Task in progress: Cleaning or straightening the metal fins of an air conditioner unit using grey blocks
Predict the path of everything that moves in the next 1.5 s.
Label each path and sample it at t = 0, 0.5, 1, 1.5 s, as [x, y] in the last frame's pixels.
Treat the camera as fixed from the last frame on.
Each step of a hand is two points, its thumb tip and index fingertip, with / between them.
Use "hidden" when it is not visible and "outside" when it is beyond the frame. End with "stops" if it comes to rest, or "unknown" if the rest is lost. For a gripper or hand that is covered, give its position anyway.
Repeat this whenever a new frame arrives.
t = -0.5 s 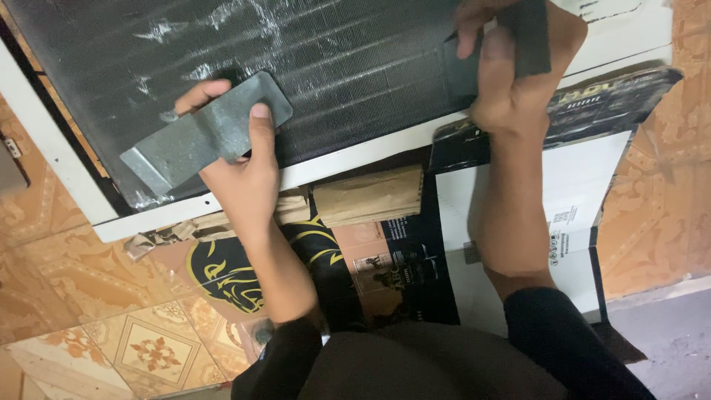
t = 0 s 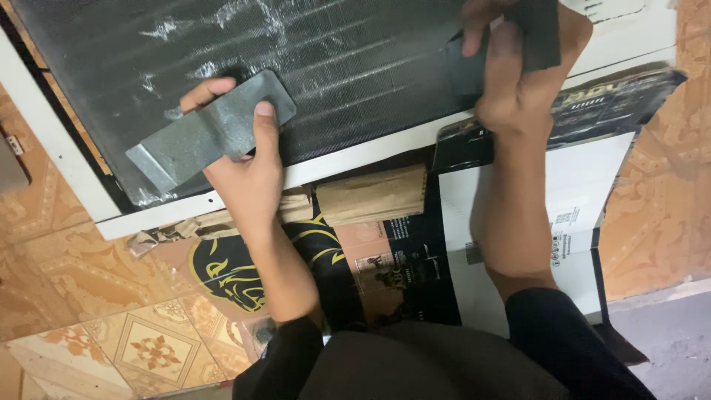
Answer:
grey bent metal plate: [211, 131] [140, 189] [15, 282] [67, 216]
grey bent metal plate: [512, 44] [473, 84] [390, 101] [392, 92]
left hand: [262, 109]/[230, 86] [205, 149]/[160, 129] [67, 230]/[29, 231] [120, 190]/[37, 199]
right hand: [501, 23]/[478, 8] [512, 94]/[503, 54] [396, 96]/[401, 95] [404, 86]/[408, 73]

